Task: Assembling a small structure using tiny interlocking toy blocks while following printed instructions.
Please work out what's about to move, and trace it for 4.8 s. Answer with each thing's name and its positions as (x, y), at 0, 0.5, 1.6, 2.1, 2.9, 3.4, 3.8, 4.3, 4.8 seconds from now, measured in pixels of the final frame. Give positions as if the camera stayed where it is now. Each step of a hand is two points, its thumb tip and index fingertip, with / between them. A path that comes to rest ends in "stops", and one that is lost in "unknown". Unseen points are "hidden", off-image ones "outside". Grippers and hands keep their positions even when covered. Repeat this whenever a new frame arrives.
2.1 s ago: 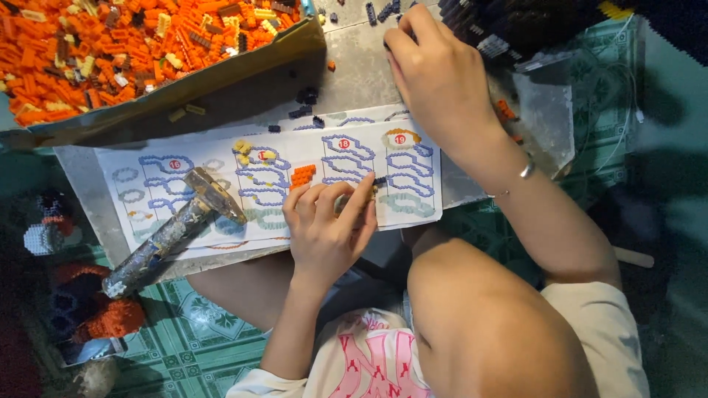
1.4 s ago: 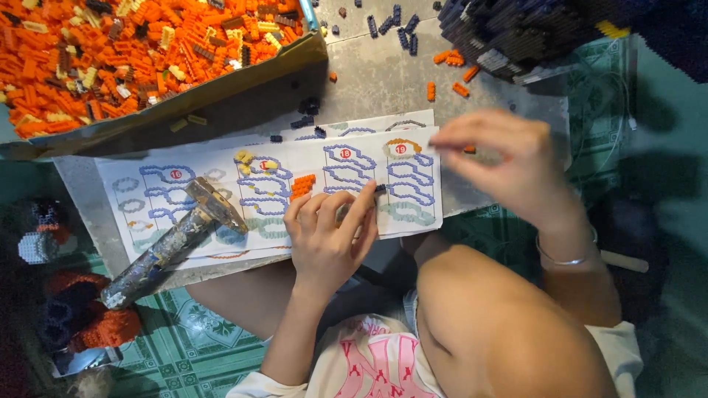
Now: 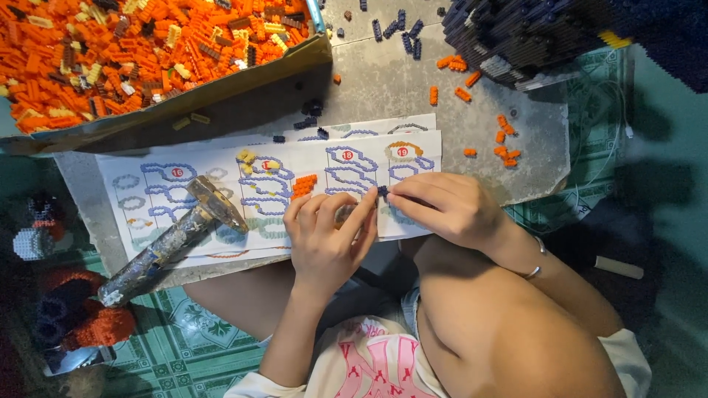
left hand: (371, 215)/(375, 198) (373, 215)/(375, 199) (375, 211)/(374, 198) (373, 214)/(375, 198) (373, 214)/(375, 198) (368, 213)/(372, 193) (370, 215)/(375, 191) (370, 219)/(372, 211) (365, 223)/(366, 210)
right hand: (394, 201)/(393, 200) (394, 197)/(395, 197) (391, 200)/(392, 199) (399, 211)/(386, 197) (395, 207)/(391, 201) (483, 177)/(464, 176) (477, 169)/(462, 180) (486, 148)/(475, 143) (434, 86)/(409, 58)

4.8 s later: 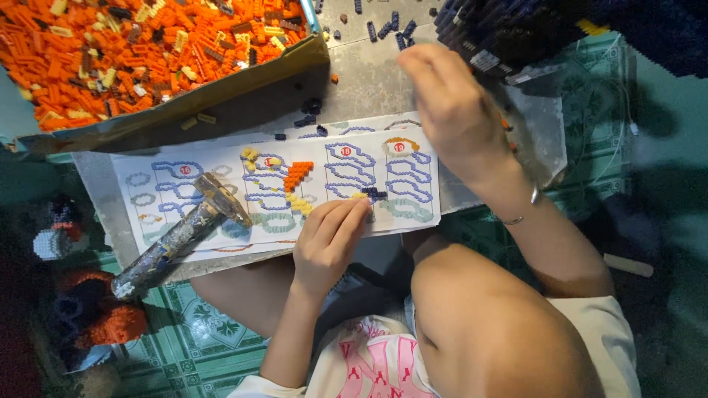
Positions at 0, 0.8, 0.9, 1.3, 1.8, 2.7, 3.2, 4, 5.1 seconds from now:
tiny navy block: hidden hidden hidden hidden (323, 109) (417, 180) (415, 189) (382, 179) (385, 183)
left hand: (365, 215)/(365, 202) (362, 212)/(362, 205) (365, 208)/(363, 204) (360, 209)/(363, 200) (365, 203)/(361, 190) (367, 209)/(379, 187) stops
right hand: (427, 81)/(402, 53) (354, 49)/(345, 41) (355, 58)/(339, 42) (356, 57)/(352, 55) (319, 121)/(330, 109) (425, 184)/(421, 186) (425, 190)/(421, 192) (390, 184)/(389, 186) (358, 133)/(351, 128)

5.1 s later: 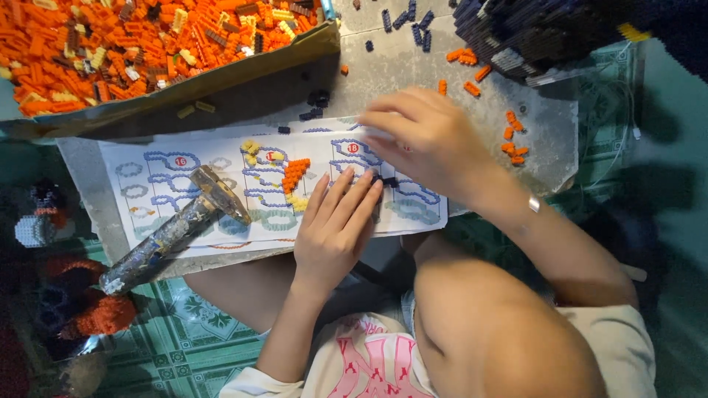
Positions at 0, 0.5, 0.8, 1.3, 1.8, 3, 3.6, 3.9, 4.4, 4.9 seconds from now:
tiny navy block: hidden (383, 122) (452, 164) (418, 198) (420, 196) (404, 187) (399, 186) (399, 186) (399, 185) hidden
left hand: (373, 209)/(383, 186) (370, 208)/(381, 185) (389, 212)/(395, 187) (387, 214)/(395, 188) (386, 214)/(393, 189) (386, 213)/(397, 191) (385, 213)/(397, 191) (386, 214)/(396, 191) (386, 215)/(396, 191) (404, 224)/(405, 191)
right hand: (368, 131)/(362, 125) (387, 131)/(384, 118) (460, 172)/(457, 168) (425, 200)/(424, 203) (426, 199)/(425, 200) (413, 188)/(412, 185) (408, 187)/(407, 183) (407, 187)/(407, 182) (406, 182)/(408, 188) (481, 162)/(465, 154)

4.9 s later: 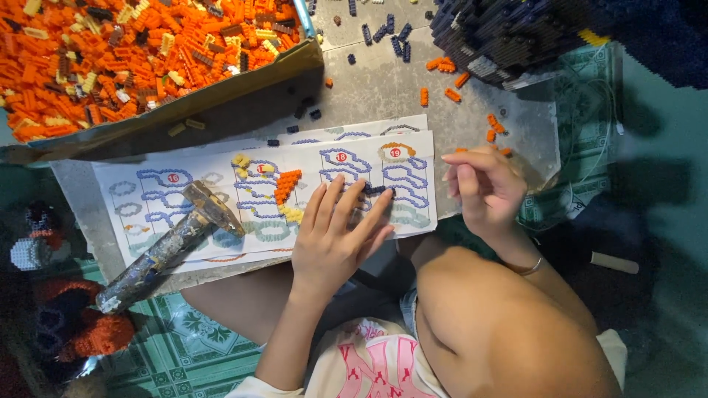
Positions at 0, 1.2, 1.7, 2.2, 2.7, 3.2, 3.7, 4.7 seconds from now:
left hand: (393, 230)/(392, 197) (388, 225)/(360, 193) (386, 225)/(367, 192) (383, 223)/(373, 194) (383, 224)/(378, 196) (382, 224)/(386, 197) stops
right hand: (462, 166)/(447, 158) (451, 156)/(435, 162) (448, 158)/(436, 166) (446, 161)/(432, 168) (446, 163)/(433, 170) (450, 163)/(436, 170) (450, 162)/(436, 170) (456, 153)/(442, 159)

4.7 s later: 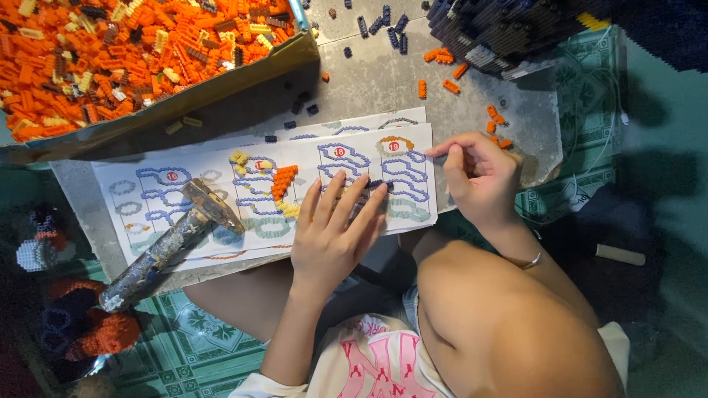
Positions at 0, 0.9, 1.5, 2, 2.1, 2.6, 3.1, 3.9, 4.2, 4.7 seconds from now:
left hand: (382, 219)/(385, 191) (381, 217)/(386, 189) (382, 219)/(383, 194) (333, 296)/(309, 268) (341, 293)/(319, 266) (337, 249)/(318, 221) (365, 220)/(361, 187) (361, 218)/(367, 189) (359, 218)/(373, 192) (358, 219)/(373, 191)
right hand: (454, 146)/(440, 152) (454, 145)/(440, 153) (455, 143)/(439, 152) (447, 157)/(431, 153) (442, 154)/(423, 154) (440, 160)/(423, 155) stops

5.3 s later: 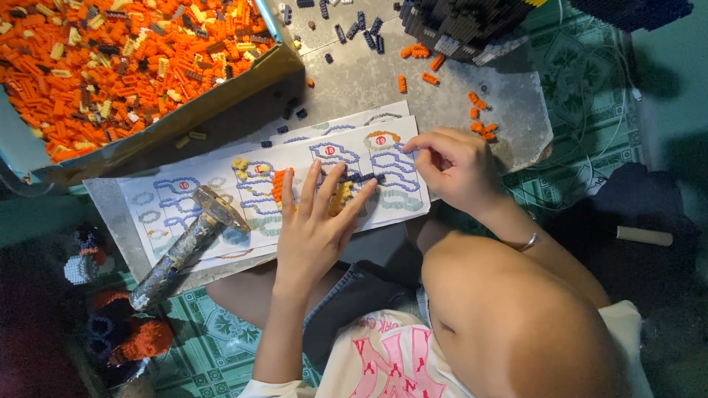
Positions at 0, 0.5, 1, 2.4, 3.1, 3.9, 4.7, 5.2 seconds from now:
curved orange, yellow and navy block assembly: (316, 199) (314, 202) (313, 201) (308, 200) (309, 201) (346, 204) stops
tiny navy block: hidden hidden hidden (400, 174) (372, 178) (357, 157) stops
left hand: (356, 217)/(375, 186) (371, 204)/(373, 181) (366, 199)/(370, 179) (359, 193)/(365, 178) (362, 193)/(365, 180) (357, 171)/(351, 163) stops
right hand: (421, 146)/(408, 148) (417, 137)/(411, 143) (329, 72)/(314, 58) (407, 174)/(403, 172) (381, 180)/(377, 180) (367, 156)/(364, 153) (366, 158)/(363, 155) (361, 158)/(368, 160)

